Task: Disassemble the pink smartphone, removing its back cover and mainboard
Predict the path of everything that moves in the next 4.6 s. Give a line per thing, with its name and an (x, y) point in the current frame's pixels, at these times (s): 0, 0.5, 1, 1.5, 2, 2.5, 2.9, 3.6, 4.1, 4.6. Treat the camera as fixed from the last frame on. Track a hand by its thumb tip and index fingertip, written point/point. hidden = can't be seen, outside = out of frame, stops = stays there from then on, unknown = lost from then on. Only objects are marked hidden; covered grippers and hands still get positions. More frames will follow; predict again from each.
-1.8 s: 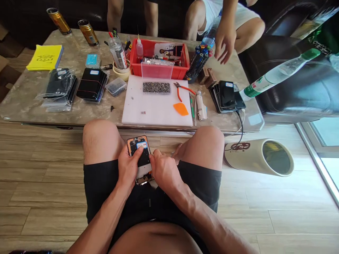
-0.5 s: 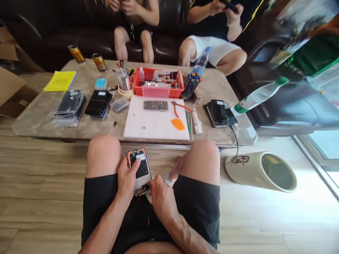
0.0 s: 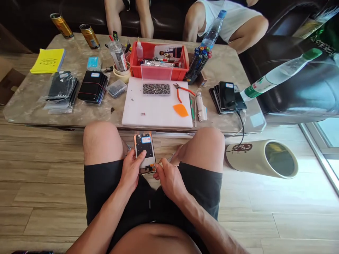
pink smartphone: (145, 153) (139, 155) (138, 152) (125, 157) (101, 170) (102, 167) (103, 166) (105, 166) (103, 163) (107, 166)
pry blade with cream taped handle: hidden hidden hidden (156, 155) (118, 151) (129, 148) (130, 148) (124, 144) hidden hidden
left hand: (146, 149)/(144, 148) (138, 151)/(138, 150) (138, 150)/(137, 149) (132, 159)/(128, 152) (103, 169)/(94, 147) (116, 179)/(104, 149) (117, 177)/(104, 149) (112, 176)/(103, 150) (115, 172)/(105, 147) (119, 173)/(109, 152)
right hand: (156, 165)/(159, 172) (153, 166)/(152, 172) (150, 164)/(149, 169) (151, 155)/(153, 161) (114, 153)/(120, 156) (123, 145)/(125, 155) (123, 146)/(127, 157) (117, 147)/(123, 152) (116, 143)/(123, 146) (123, 148)/(127, 152)

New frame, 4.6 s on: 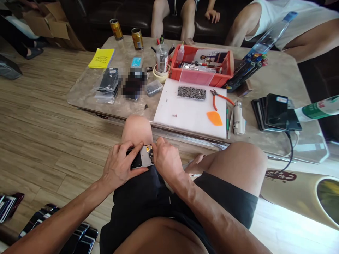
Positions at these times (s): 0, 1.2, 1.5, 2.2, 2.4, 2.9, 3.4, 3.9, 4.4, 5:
pink smartphone: (137, 157) (142, 157) (142, 158) (140, 158) (139, 164) (141, 167) (142, 170) (149, 175) (164, 193) (170, 191)
pry blade with cream taped handle: hidden hidden hidden hidden (173, 165) (181, 170) (184, 176) (185, 174) (185, 173) (186, 168)
left hand: (145, 166)/(141, 144) (148, 163)/(142, 143) (148, 165)/(143, 144) (146, 163)/(136, 144) (148, 166)/(135, 146) (151, 169)/(134, 148) (155, 170)/(135, 152) (160, 174)/(138, 148) (169, 178)/(155, 155) (170, 159)/(167, 167)
right hand: (153, 144)/(156, 148) (159, 154)/(162, 161) (160, 159)/(161, 166) (161, 160)/(158, 163) (167, 161)/(162, 164) (174, 166)/(167, 166) (178, 173)/(170, 172) (178, 169)/(173, 171) (179, 170)/(175, 173) (180, 164)/(181, 173)

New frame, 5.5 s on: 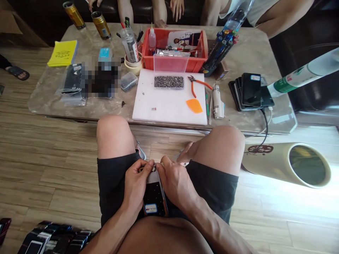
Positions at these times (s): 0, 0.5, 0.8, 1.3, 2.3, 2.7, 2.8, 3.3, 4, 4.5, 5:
pink smartphone: (154, 192) (154, 190) (156, 187) (155, 185) (156, 173) (154, 172) (153, 172) (149, 166) (120, 154) (109, 154) (113, 152)
pry blade with cream taped handle: hidden hidden hidden hidden (173, 182) (173, 178) (173, 177) (173, 172) (157, 161) (140, 146) (142, 140)
left hand: (155, 160)/(152, 170) (155, 158)/(152, 168) (156, 156)/(154, 164) (155, 156)/(151, 163) (152, 156)/(151, 156) (149, 157)/(154, 163) (146, 157)/(152, 163) (144, 154)/(150, 157) (103, 152)/(115, 138) (102, 171)/(106, 183) (124, 161)/(118, 136)
right hand: (158, 163)/(160, 170) (157, 160)/(157, 167) (159, 158)/(161, 162) (168, 191)/(168, 198) (173, 187)/(174, 196) (169, 183)/(170, 189) (168, 183)/(168, 188) (164, 176)/(165, 181) (151, 157)/(150, 162) (133, 147)/(138, 149) (135, 137)/(137, 144)

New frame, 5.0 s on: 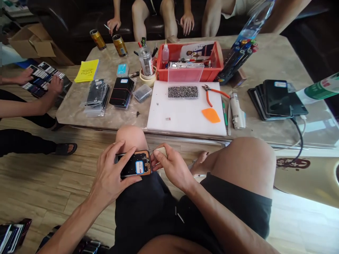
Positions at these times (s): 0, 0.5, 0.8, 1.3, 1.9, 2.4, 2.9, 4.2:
right hand: (153, 150)/(154, 156) (151, 150)/(153, 157) (153, 153)/(153, 158) (153, 150)/(153, 153) (151, 147)/(154, 150) (155, 151)/(158, 155) (154, 147)/(158, 154) (155, 162)/(157, 168)

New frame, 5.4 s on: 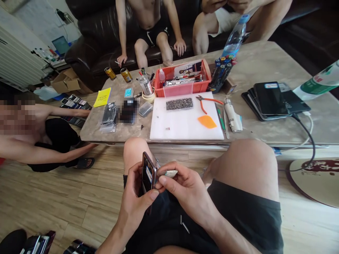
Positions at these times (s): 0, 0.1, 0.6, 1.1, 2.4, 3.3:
pink smartphone: (148, 182) (150, 184) (156, 196) (154, 198) (141, 192) (127, 178)
pry blade with cream taped handle: (170, 173) (171, 173) (176, 171) (174, 173) (166, 171) (151, 160)
left hand: (156, 187)/(144, 164) (159, 188)/(148, 164) (160, 181)/(154, 170) (153, 173)/(163, 179) (144, 173)/(159, 188) (126, 159)/(127, 149)
right hand: (157, 177)/(158, 175) (159, 176)/(160, 175) (167, 168)/(164, 175) (165, 171)/(164, 179) (160, 173)/(158, 174) (142, 158)/(146, 165)

